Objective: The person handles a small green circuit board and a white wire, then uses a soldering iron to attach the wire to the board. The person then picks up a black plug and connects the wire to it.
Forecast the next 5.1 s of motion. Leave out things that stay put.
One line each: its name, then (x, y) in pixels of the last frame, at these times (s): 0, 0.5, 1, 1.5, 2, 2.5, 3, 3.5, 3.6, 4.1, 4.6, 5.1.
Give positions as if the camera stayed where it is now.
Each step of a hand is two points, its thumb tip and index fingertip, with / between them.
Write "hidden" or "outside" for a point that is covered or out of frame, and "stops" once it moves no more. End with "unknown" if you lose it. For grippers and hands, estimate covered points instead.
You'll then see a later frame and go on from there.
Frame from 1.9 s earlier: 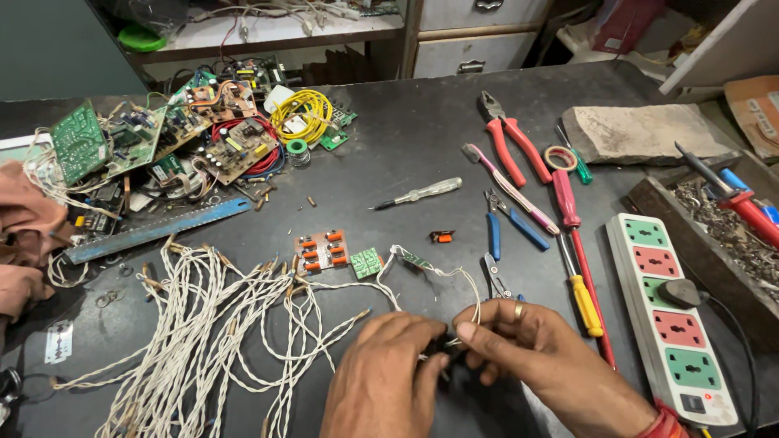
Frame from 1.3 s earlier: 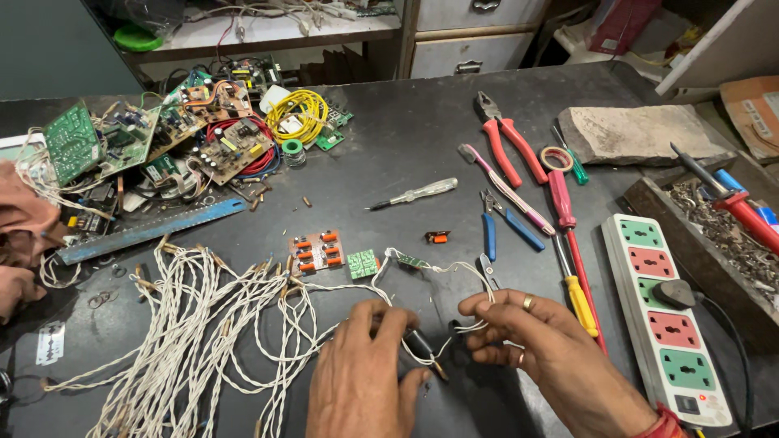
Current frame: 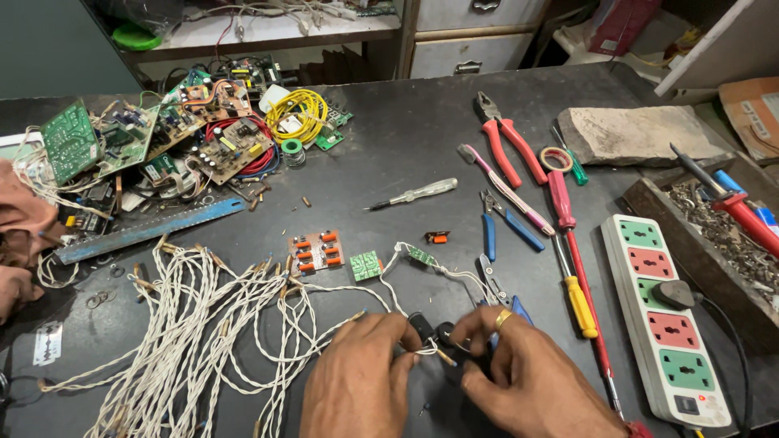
small green circuit board: (421, 257) (417, 267) (419, 277) (420, 288) (421, 300) (429, 304) (438, 303) (422, 297) (418, 294) (431, 305) (431, 319) (433, 319)
black cylindrical plug housing: (420, 326) hidden hidden hidden (385, 302) (394, 303) (406, 307) (393, 306) (387, 301) (395, 313) (395, 324) (400, 323)
white two-strand lead wire: (477, 282) (482, 278) (480, 332) (476, 409) (463, 361) (493, 359) (509, 344) (507, 328) (498, 318) (477, 334) (462, 335) (461, 339)
twisted white wire with small bulbs: (368, 291) (377, 290) (363, 302) (352, 315) (345, 333) (362, 328) (364, 331) (363, 332) (361, 328) (358, 336) (348, 332) (355, 332)
left hand: (411, 365)/(409, 338) (379, 293)/(391, 286) (341, 303)/(356, 295) (335, 316)/(310, 248) (390, 315)/(389, 294) (396, 322)/(401, 292) (406, 322)/(412, 293) (405, 314)/(401, 293) (394, 313)/(397, 291) (400, 336)/(401, 301) (395, 350)/(406, 315) (407, 349)/(411, 306)
right hand: (465, 382)/(458, 344) (461, 361)/(451, 326) (401, 352)/(400, 281) (407, 334)/(405, 253) (430, 353)/(427, 257) (453, 314)/(436, 304) (460, 305)/(443, 302) (493, 262)/(457, 265) (500, 265)/(469, 272) (467, 322)/(457, 304) (482, 321)/(466, 305) (477, 322)/(460, 315)

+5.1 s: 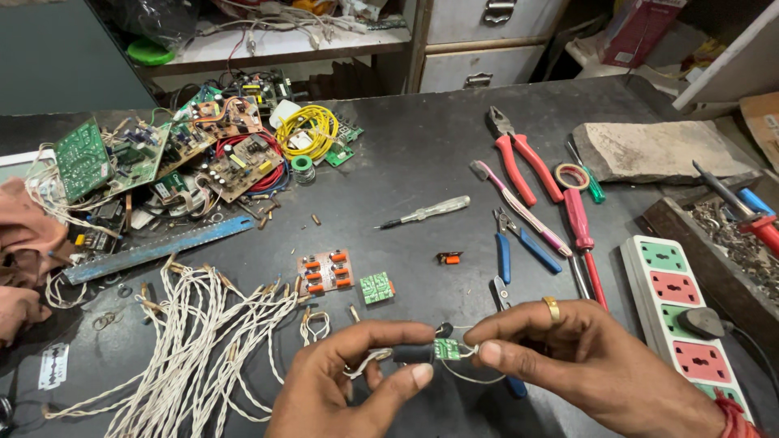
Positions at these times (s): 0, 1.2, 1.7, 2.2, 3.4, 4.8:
small green circuit board: (447, 349) (442, 318) (437, 318) (436, 323) (439, 329) (455, 333)
black cylindrical plug housing: (413, 353) (418, 330) (415, 334) (415, 338) (420, 348) (424, 341)
white two-strand lead wire: (477, 371) (498, 316) (492, 316) (474, 298) (514, 368) (517, 378)
twisted white wire with small bulbs: (365, 361) (390, 355) (358, 335) (358, 335) (358, 335) (370, 322)
left hand: (420, 381)/(424, 335) (415, 364)/(387, 295) (458, 370)/(450, 338) (439, 374)/(444, 357) (513, 427)/(512, 425) (421, 361)/(424, 314)
right hand: (493, 353)/(475, 344) (496, 307)/(482, 317) (491, 312)/(475, 326) (462, 377)/(440, 332) (478, 322)/(461, 281) (484, 357)/(475, 326)

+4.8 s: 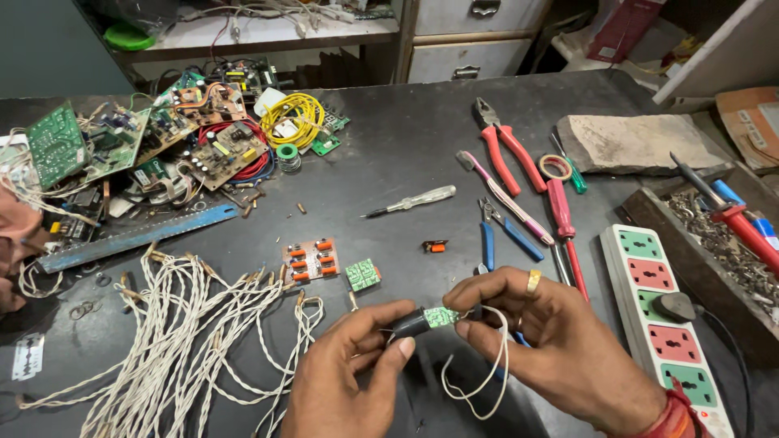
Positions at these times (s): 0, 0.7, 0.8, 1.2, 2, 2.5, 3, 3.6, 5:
small green circuit board: (439, 316) (456, 322) (456, 321) (446, 320) (449, 319) (450, 320) (451, 320) (452, 321) hidden
black cylindrical plug housing: (409, 325) (435, 328) (435, 328) (422, 323) (426, 322) stops
white two-strand lead wire: (499, 359) (517, 346) (518, 345) (503, 346) (501, 348) (495, 358) (488, 364) (519, 345) (488, 354)
left hand: (406, 344)/(409, 299) (429, 335)/(438, 309) (424, 339)/(437, 318) (417, 331)/(429, 304) stops
right hand: (467, 339)/(459, 309) (478, 323)/(465, 296) (476, 321)/(464, 293) (468, 321)/(461, 298) (467, 326)/(448, 290) (467, 332)/(446, 291) (472, 336)/(453, 300) (478, 311)/(459, 290) (469, 326)/(452, 295)

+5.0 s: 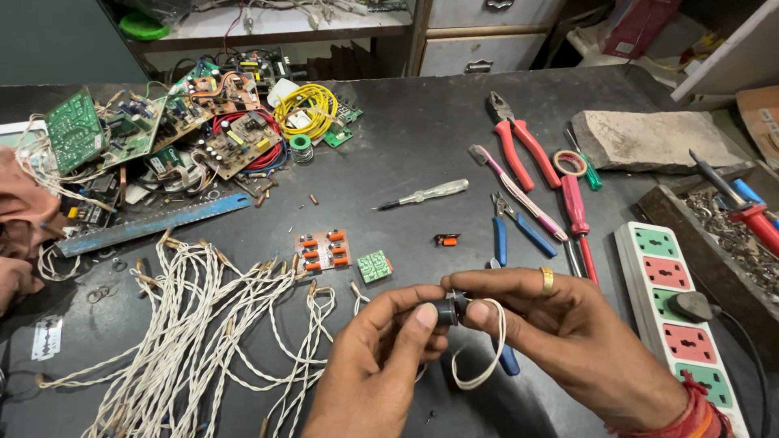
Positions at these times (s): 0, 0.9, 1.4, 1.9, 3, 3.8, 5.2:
black cylindrical plug housing: (441, 313) (444, 312) (452, 284) (467, 286) hidden hidden hidden
white two-strand lead wire: (498, 344) (471, 346) (505, 289) (538, 270) (655, 228) (684, 231) (680, 255)
twisted white wire with small bulbs: (358, 305) (363, 303) (363, 298) (368, 300) (482, 290) (483, 296) (491, 301)
left hand: (428, 315)/(445, 295) (433, 312)/(444, 291) (447, 298)/(436, 282) (466, 301)/(450, 276) (699, 272)/(692, 272) (702, 249)/(684, 249) (705, 308)/(699, 290)
right hand: (480, 316)/(462, 286) (477, 345)/(462, 300) (551, 276)/(521, 256) (546, 280)/(544, 297) (707, 228)/(700, 245) (695, 284)/(686, 290) (761, 334)/(754, 327)

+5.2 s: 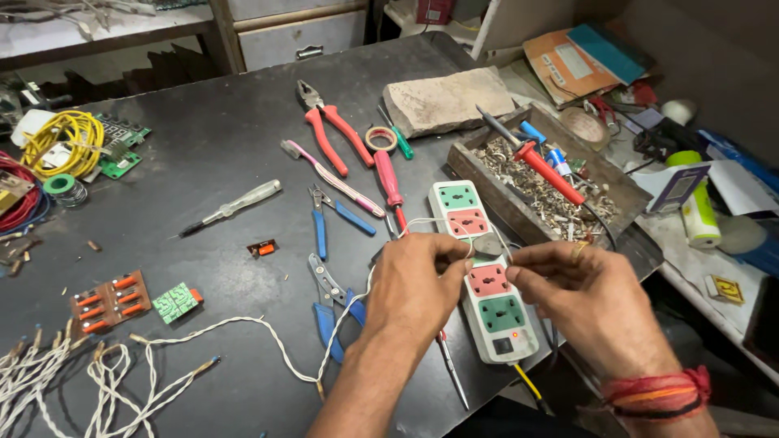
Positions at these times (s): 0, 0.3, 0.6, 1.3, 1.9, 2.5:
white two-strand lead wire: (444, 221) (442, 225) (438, 223) (422, 225) stops
right hand: (510, 273)/(512, 266) (513, 275)/(513, 277) (512, 273)/(513, 275) (514, 265)/(514, 272) (514, 273)/(515, 275) (511, 278)/(516, 282)

